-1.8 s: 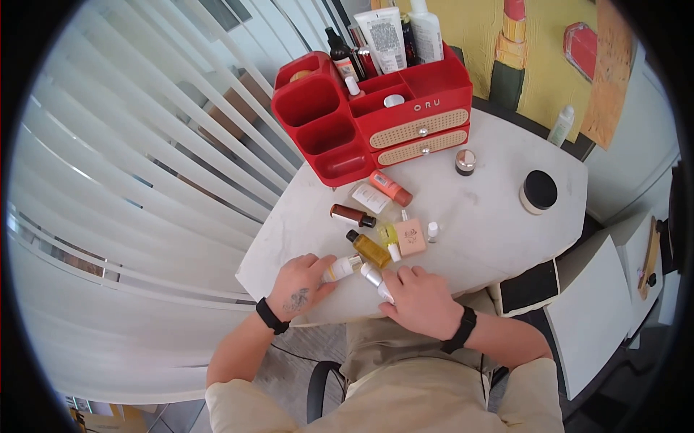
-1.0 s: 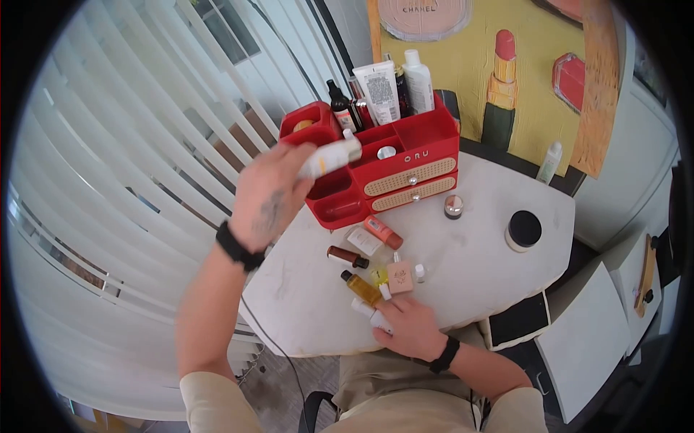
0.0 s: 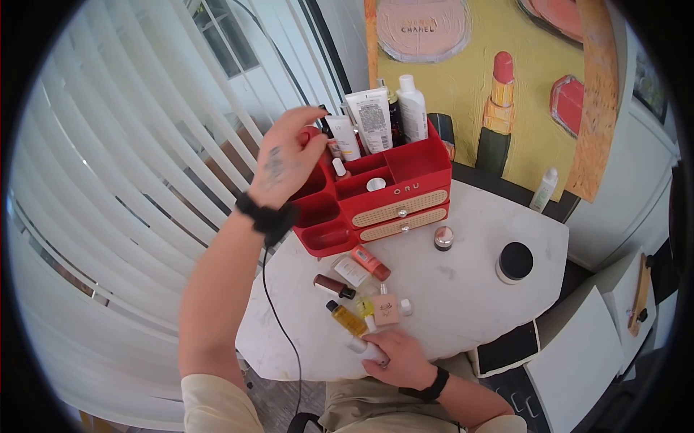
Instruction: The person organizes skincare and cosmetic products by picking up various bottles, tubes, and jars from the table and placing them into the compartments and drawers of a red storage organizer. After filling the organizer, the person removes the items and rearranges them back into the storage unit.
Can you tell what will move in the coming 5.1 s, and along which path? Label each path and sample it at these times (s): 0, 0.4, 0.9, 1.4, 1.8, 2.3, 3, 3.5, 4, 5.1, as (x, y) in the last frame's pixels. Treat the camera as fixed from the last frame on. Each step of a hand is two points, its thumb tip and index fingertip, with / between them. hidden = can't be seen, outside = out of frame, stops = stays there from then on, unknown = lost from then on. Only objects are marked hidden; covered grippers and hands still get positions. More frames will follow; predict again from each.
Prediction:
white pump bottle with silver collar: (368, 350) (379, 344) (408, 168) (399, 144) (395, 148) stops
small clear bottle with white cap: (407, 307) (407, 307) (407, 307) (407, 307) (407, 307) (407, 307) (407, 305) (403, 306) (391, 241) (370, 160)
left hand: (317, 139)/(322, 116) (281, 260)/(287, 250) (283, 276)/(291, 267) (288, 276)/(296, 266) (288, 275)/(296, 265) (295, 275)/(304, 269) unknown
right hand: (366, 362)/(368, 338) (377, 364)/(380, 340) (397, 182)/(410, 159) (394, 159)/(406, 148) (415, 199)/(410, 183) (435, 290)/(429, 281) (409, 319)/(401, 292) (402, 318)/(399, 296) (388, 243)/(391, 234) (433, 208)/(439, 192)

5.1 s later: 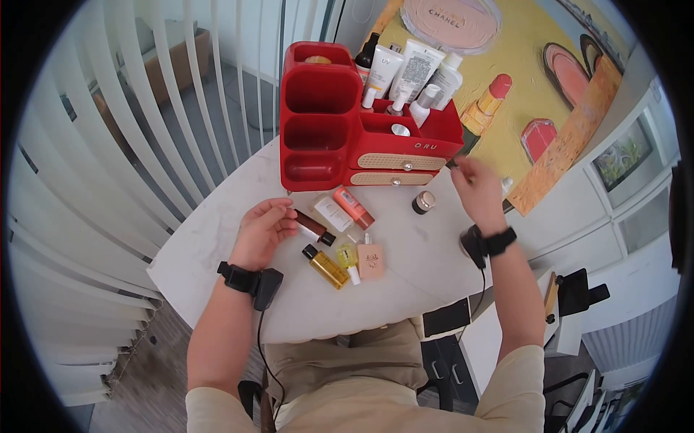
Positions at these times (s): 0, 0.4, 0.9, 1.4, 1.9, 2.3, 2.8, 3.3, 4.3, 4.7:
round powder jar with black lid: hidden (475, 239) (466, 245) (469, 246) (519, 203) (473, 172) (462, 183) hidden hidden hidden
upper red drawer with woven front: (403, 162) (403, 162) (405, 164) (403, 175) (413, 206) (409, 208) (407, 208) (402, 162) stops
left hand: (281, 207)/(290, 202) (298, 210)/(308, 202) (420, 174)/(415, 186) (416, 175)/(420, 185) (430, 209)/(431, 218) (431, 210)/(430, 218) (429, 209)/(430, 216) (409, 163)/(413, 172) (253, 193)/(257, 181) (257, 201)/(262, 191)
right hand: (454, 173)/(458, 162) (469, 246)/(485, 224) (463, 260)/(478, 230) (465, 261)/(479, 232) (502, 212)/(522, 183) (457, 185)/(467, 164) (449, 192)/(460, 178) (465, 208)/(460, 206) (459, 211)/(451, 207) (459, 213)/(451, 208)

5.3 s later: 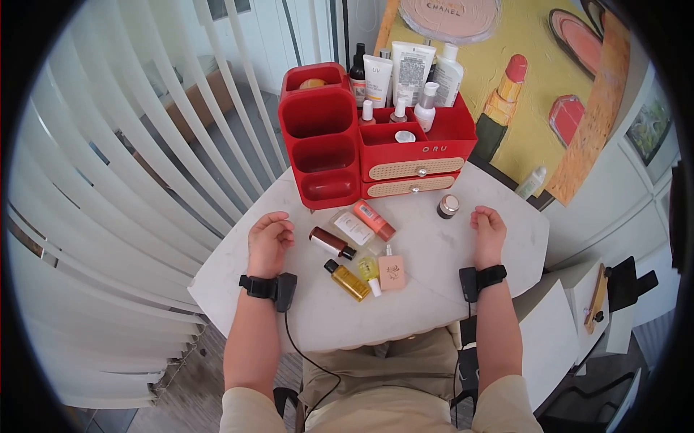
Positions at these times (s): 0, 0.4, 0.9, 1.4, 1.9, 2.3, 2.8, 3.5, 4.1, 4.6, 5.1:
pink rectangular bottle: (391, 272) (391, 272) (391, 270) (403, 256) (406, 257) (477, 142) (461, 123) stops
small yellow bottle with white cap: (370, 272) (370, 272) (370, 272) (370, 272) (370, 272) (370, 272) (370, 272) (374, 272) (403, 274) (401, 108) (386, 108)
amber oil bottle with black cap: (347, 279) (347, 279) (347, 279) (347, 279) hidden hidden hidden (357, 286) (349, 285) (331, 283) (326, 283)
left hand: (281, 223)/(286, 216) (285, 221)/(288, 215) (301, 232)/(304, 227) (311, 249)/(315, 247) (343, 312)/(357, 305) (349, 298)/(369, 282) (349, 296)/(369, 278) (349, 280)/(358, 266) (344, 295)/(359, 279) (338, 300)/(338, 277) (333, 295)/(338, 276)
right hand: (481, 214)/(476, 209) (479, 212)/(475, 208) (389, 261)/(400, 249) (398, 267)/(411, 255) (407, 269)/(413, 257) (475, 147)/(480, 121) (471, 126)/(469, 105) (384, 287)/(390, 274) (412, 270)/(411, 266) (410, 106)/(411, 99) (394, 106)/(398, 104)

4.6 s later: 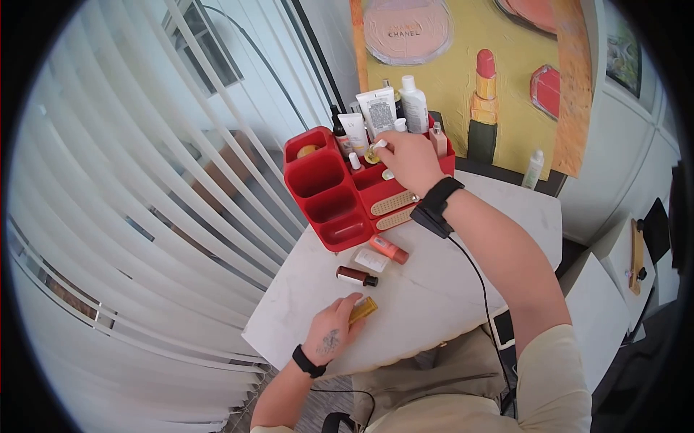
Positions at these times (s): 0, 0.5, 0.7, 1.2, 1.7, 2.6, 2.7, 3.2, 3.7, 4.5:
amber oil bottle with black cap: (361, 310) (358, 307) (348, 279) (360, 163) (395, 141) (416, 152) (418, 151) (413, 151) stops
small jar with silver lid: (451, 220) (451, 220) (451, 220) (451, 220) (451, 221) (450, 217) (450, 217) (450, 218) (453, 214) (364, 174)
left hand: (362, 319)/(359, 301) (353, 315)/(355, 299) (347, 289)/(337, 271) (360, 163)/(349, 148) (399, 142)/(387, 128) (418, 149)/(417, 133) (421, 149)/(418, 133) (417, 156)/(416, 134) (354, 274)/(355, 255) (354, 285)/(355, 276)
right hand: (378, 150)/(380, 143) (371, 151)/(375, 148) (414, 157)/(413, 150) (471, 194)/(469, 191) (461, 209)/(463, 202) (452, 224)/(454, 217) (453, 224)/(454, 214) (451, 225)/(453, 207) (452, 221)/(455, 206) (364, 182)/(366, 166)

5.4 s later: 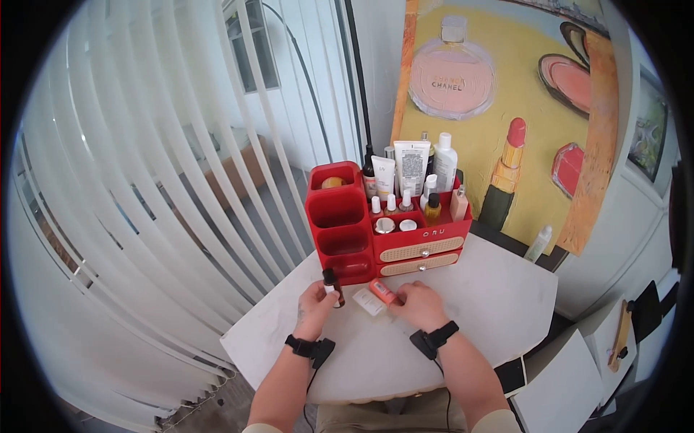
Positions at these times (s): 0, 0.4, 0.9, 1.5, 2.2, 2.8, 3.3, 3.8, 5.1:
coral pink tube: (384, 293) (396, 287) (405, 284) (419, 282) (425, 280) (455, 196) (449, 193) (446, 186) (446, 186)
brown bottle with black cap: (333, 288) (337, 297) (338, 301) (337, 300) (336, 299) (336, 300) (335, 299) (349, 313) (447, 207)
left hand: (335, 293)/(336, 287) (335, 303)/(339, 294) (339, 306)/(341, 298) (339, 304)/(341, 298) (337, 304)/(339, 295) (338, 306)/(339, 296) (337, 305)/(339, 296) (348, 323)/(354, 309) (330, 297)/(336, 288)
right hand: (394, 307)/(403, 301) (403, 293)/(410, 291) (421, 274)/(418, 279) (411, 282)/(419, 278) (415, 281)/(423, 272) (447, 185)/(461, 180) (443, 196)/(448, 188) (370, 310)/(370, 290) (447, 210)/(456, 205)

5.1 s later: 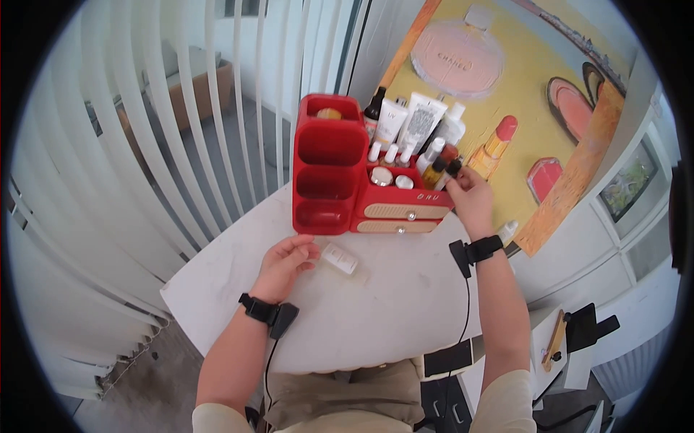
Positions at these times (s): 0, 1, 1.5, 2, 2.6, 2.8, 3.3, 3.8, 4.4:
upper red drawer with woven front: (409, 212) (409, 212) (409, 212) (409, 212) (409, 212) (409, 212) (409, 212) (411, 211) (414, 235)
clear flat bottle with white label: (342, 260) (352, 259) (374, 266) (384, 215) (385, 118) (379, 124) (389, 115) (376, 185) (414, 211)
left hand: (305, 250)/(311, 240) (319, 263)/(323, 245) (380, 283)/(384, 251) (403, 229)/(409, 204) (401, 124)/(401, 102) (391, 131)/(393, 110) (406, 123)/(402, 100) (400, 181)/(394, 140) (419, 224)/(446, 194)
right hand: (449, 179)/(456, 176) (376, 268)/(378, 263) (394, 259)/(396, 252) (418, 252)/(419, 244) (412, 250)/(412, 242) (410, 249)/(411, 242) (413, 238)/(412, 235) (418, 215)/(411, 225) (416, 241)/(410, 248)

